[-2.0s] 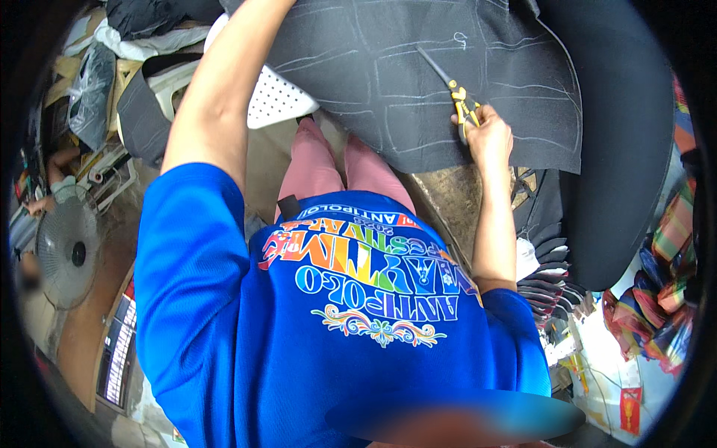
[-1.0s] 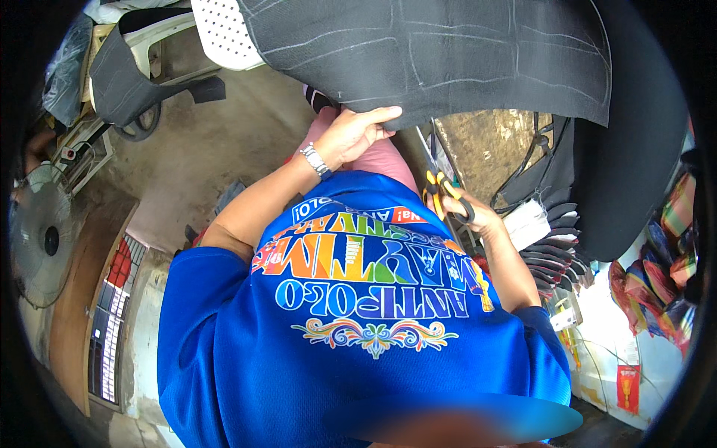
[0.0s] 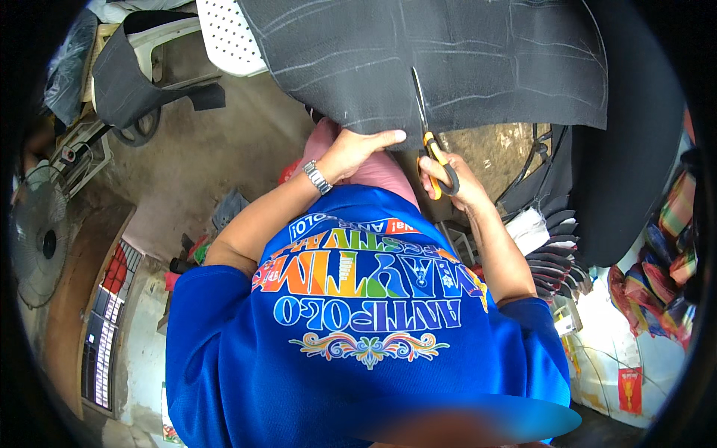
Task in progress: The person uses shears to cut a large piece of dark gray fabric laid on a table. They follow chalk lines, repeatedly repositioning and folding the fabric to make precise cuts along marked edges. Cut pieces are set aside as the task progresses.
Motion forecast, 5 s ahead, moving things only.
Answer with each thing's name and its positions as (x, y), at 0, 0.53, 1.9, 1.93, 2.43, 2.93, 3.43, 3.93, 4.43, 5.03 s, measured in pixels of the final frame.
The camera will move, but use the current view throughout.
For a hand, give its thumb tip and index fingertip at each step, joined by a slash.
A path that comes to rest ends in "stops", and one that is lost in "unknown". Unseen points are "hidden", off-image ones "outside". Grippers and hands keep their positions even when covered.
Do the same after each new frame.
yellow and black shears: (427, 134) (418, 102) (385, 39) (383, 38) (375, 50) (373, 41) (359, 33) (351, 10) outside outside
large chalk-marked dark gray fabric: (431, 62) (426, 48) (414, 28) (414, 28) outside outside outside outside outside outside
left hand: (401, 135)/(400, 114) (395, 150)/(394, 121) (382, 173)/(375, 144) (382, 174)/(376, 146) (342, 64)/(319, 5) (336, 55)/(348, 24) (322, 75)/(339, 44) (316, 84)/(331, 44) (308, 105)/(327, 56) (315, 119)/(335, 80)
right hand: (418, 158)/(426, 173) (412, 126)/(418, 141) (378, 56)/(390, 84) (377, 54)/(389, 83) (369, 71)/(383, 94) (369, 62)/(382, 83) (352, 56)/(369, 74) (343, 37)/(359, 50) (337, 20)/(355, 34) (342, 28)/(362, 36)

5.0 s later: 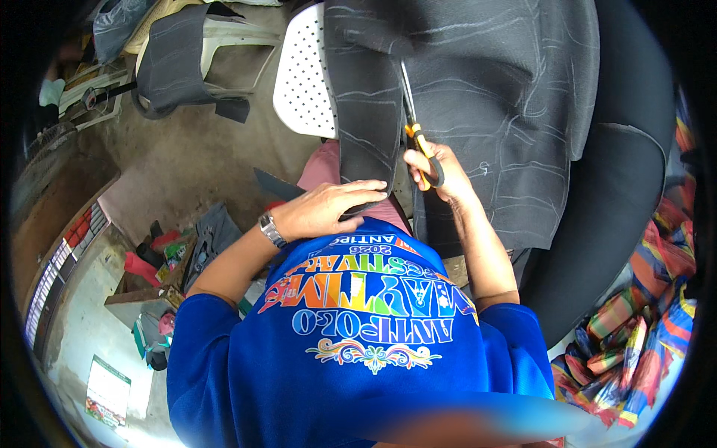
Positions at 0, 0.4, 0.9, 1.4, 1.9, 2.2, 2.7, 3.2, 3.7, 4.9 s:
yellow and black shears: (413, 128) (426, 170) (510, 164) (507, 200) (500, 203) (498, 203) (507, 219) (483, 147) (467, 144) (448, 203)
large chalk-marked dark gray fabric: (462, 101) (484, 105) (492, 117) (464, 119) (451, 114) (455, 113) (462, 119) (468, 110) (468, 110) (471, 123)
left hand: (360, 218)/(384, 196) (447, 42)/outside outside (464, 4)/outside outside outside (517, 8)/outside (498, 31)/(500, 17) (402, 148)/(411, 96) (395, 140)/(407, 125)
right hand: (403, 153)/(412, 163) (424, 199)/(442, 194) (498, 174)/(512, 175) (499, 216)/(511, 212) (494, 218)/(504, 214) (492, 216)/(501, 215) (493, 222)/(508, 228) (456, 169)/(463, 176) (461, 168)/(452, 174) (463, 231)/(450, 239)

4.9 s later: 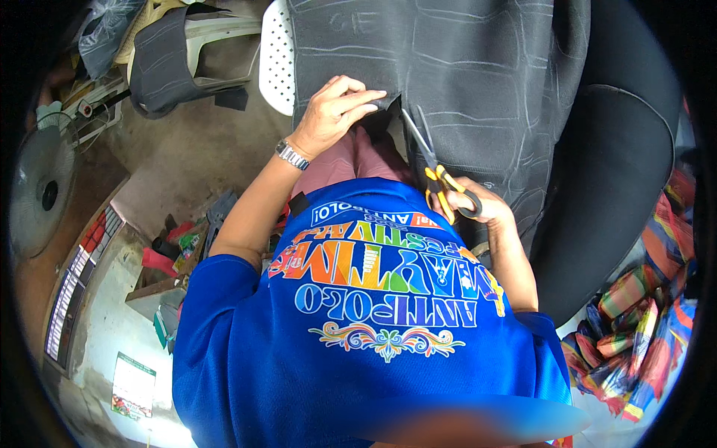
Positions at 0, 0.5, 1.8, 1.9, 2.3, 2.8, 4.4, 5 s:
yellow and black shears: (434, 170) (408, 124) (411, 114) (411, 109) (406, 80) (408, 68) outside outside
large chalk-marked dark gray fabric: (448, 84) (448, 82) (443, 58) (443, 59) (440, 48) (443, 33) outside outside
left hand: (371, 110)/(381, 93) (378, 124)/(393, 104) (354, 127)/(366, 102) (353, 130)/(367, 107) (352, 137)/(366, 114) (342, 147)/(356, 125) (330, 162)/(344, 146) (328, 166)/(341, 151)
right hand: (449, 198)/(440, 208) (416, 142)/(395, 163) (422, 123)/(409, 159) (421, 120)/(407, 154) (409, 88)/(396, 109) (405, 81)/(400, 102) outside/(401, 11) outside

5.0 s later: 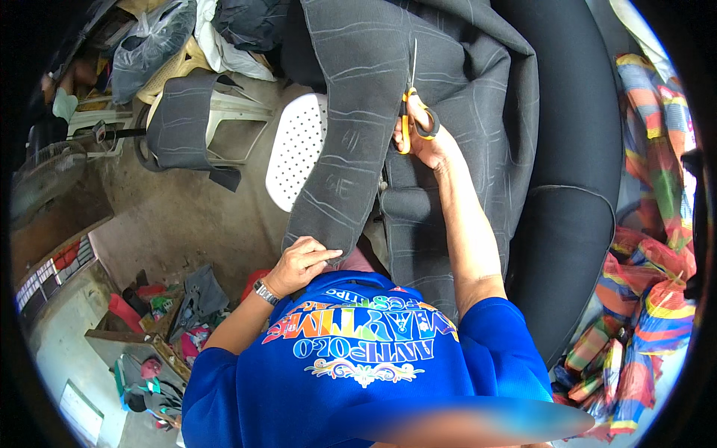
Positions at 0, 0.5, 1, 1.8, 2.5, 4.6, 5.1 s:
yellow and black shears: (410, 94) (404, 80) (399, 66) (465, 108) (449, 279) (461, 281) (495, 304)
large chalk-marked dark gray fabric: (431, 129) (422, 136) (414, 140) (414, 153) (403, 206) (386, 195) (402, 203)
left hand: (325, 265)/(338, 253) (322, 267)/(336, 257) (318, 270)/(332, 261) (412, 45)/(415, 34) (466, 193)/(481, 180) (456, 13)/(452, 3) (464, 68)/(468, 56)
right hand: (408, 101)/(402, 110) (403, 85)/(396, 102) (394, 70)/(395, 89) (454, 128)/(466, 130) (445, 283)/(451, 273) (440, 293)/(446, 295) (466, 329)/(478, 312)

